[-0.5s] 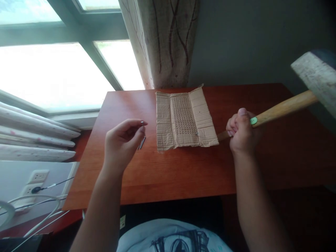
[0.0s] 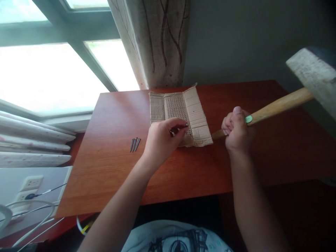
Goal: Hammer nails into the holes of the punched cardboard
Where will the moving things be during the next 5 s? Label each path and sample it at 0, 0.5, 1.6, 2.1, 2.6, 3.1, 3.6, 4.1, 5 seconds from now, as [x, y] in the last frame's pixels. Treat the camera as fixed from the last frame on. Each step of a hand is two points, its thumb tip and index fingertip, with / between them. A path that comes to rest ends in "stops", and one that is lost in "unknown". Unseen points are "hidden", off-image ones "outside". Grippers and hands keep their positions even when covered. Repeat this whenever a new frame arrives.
hammer with wooden handle: [291, 101] [292, 100] [272, 89] [234, 117] [217, 126] [222, 122] [218, 127] [220, 128] [216, 129]
steel nail: [186, 127] [188, 129] [190, 132] [189, 132] [188, 132] [189, 132] [189, 133] stops
left hand: [186, 129]/[188, 128] [186, 131]/[187, 130] [186, 133]/[189, 134] [187, 133]/[190, 133] [187, 133]/[189, 134] [187, 133]/[190, 134] [186, 134]/[189, 136] [184, 139]/[188, 133] [185, 140]/[186, 133]
right hand: [236, 106]/[235, 128] [237, 106]/[236, 128] [229, 104]/[232, 124] [242, 138]/[258, 151] [236, 143]/[256, 156] [236, 142]/[256, 154] [234, 147]/[254, 159] [236, 146]/[256, 161] [231, 148]/[248, 161]

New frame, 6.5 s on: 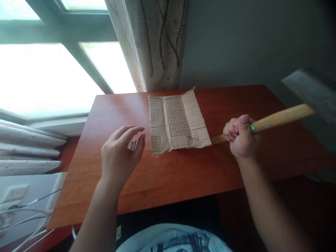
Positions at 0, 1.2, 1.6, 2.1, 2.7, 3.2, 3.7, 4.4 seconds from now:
hammer with wooden handle: [294, 113] [272, 122] [281, 124] [286, 123] [282, 124] [279, 127] [269, 122] [218, 125]
steel nail: hidden [130, 148] [130, 148] [171, 137] [186, 133] stops
left hand: [144, 137]/[145, 131] [131, 146]/[128, 150] [129, 147]/[127, 150] [168, 140]/[168, 134] [183, 135]/[185, 135] [184, 134]/[186, 134] [183, 136]/[186, 137] [183, 137]/[186, 137]
right hand: [244, 115]/[240, 135] [228, 123]/[230, 140] [232, 123]/[234, 142] [235, 122]/[236, 141] [232, 123]/[234, 141] [231, 124]/[232, 141] [227, 122]/[230, 141] [229, 142]/[247, 153]

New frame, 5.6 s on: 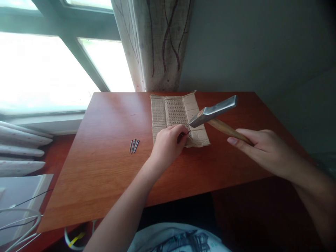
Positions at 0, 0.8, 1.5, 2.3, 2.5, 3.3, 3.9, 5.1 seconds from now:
hammer with wooden handle: [217, 125] [217, 126] [212, 130] [209, 131] [212, 130] [204, 135] [268, 113] [266, 112]
left hand: [183, 137]/[186, 137] [183, 137]/[185, 137] [183, 136]/[186, 135] [180, 138]/[182, 138] [180, 138]/[182, 138] [180, 138]/[181, 138] [180, 137]/[182, 136] [128, 144]/[127, 147]
right hand: [225, 140]/[243, 151] [224, 142]/[241, 153] [222, 145]/[237, 155] [220, 144]/[236, 154] [220, 145]/[236, 155] [214, 147]/[228, 156] [238, 117]/[242, 134] [229, 116]/[229, 133]

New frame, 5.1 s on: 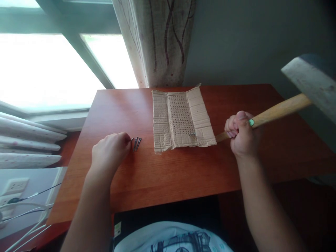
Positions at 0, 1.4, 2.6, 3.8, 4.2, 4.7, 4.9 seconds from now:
hammer with wooden handle: [289, 106] [291, 115] [296, 113] [222, 119] [219, 122] [220, 124] [221, 125]
steel nail: [132, 141] [187, 129] [190, 133] stops
left hand: [130, 142]/[129, 145] [185, 131]/[186, 131] [185, 133]/[187, 134] [186, 134]/[187, 134] [185, 133]/[187, 135] [181, 136]/[185, 131] [180, 138]/[183, 132]
right hand: [240, 112]/[239, 131] [242, 115]/[238, 135] [242, 113]/[240, 134] [237, 138]/[258, 149] [234, 140]/[255, 153] [235, 142]/[256, 155] [236, 143]/[257, 156]

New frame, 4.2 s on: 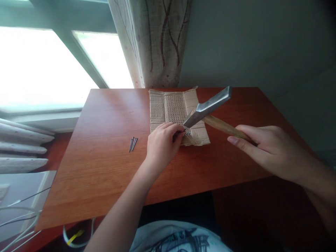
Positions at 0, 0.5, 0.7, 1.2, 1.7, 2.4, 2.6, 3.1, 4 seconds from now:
hammer with wooden handle: [213, 122] [213, 124] [214, 125] [211, 122] [218, 122] [213, 126] [209, 127] [206, 126] [251, 114]
right hand: [226, 138]/[245, 149] [227, 140]/[245, 151] [228, 141]/[246, 152] [223, 139]/[244, 149] [227, 141]/[247, 152] [223, 143]/[238, 153] [222, 143]/[237, 153] [218, 142]/[234, 153] [232, 130]/[238, 141]

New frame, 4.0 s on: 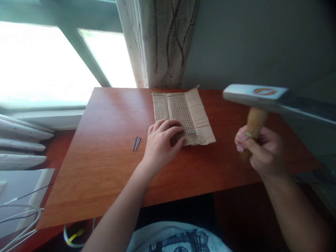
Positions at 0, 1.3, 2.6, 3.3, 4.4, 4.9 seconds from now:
hammer with wooden handle: [257, 117] [276, 115] [288, 130] [293, 132] [296, 134] [296, 134]
steel nail: [134, 144] [134, 144] [133, 140] [183, 128] [188, 129] [189, 129]
left hand: [183, 137]/[184, 132] [134, 143]/[131, 145] [131, 141]/[129, 143] [183, 133]/[180, 130] [184, 130]/[185, 131] [184, 131]/[186, 131]
right hand: [238, 132]/[243, 143] [233, 117]/[235, 137] [237, 124]/[236, 143] [239, 124]/[238, 143] stops

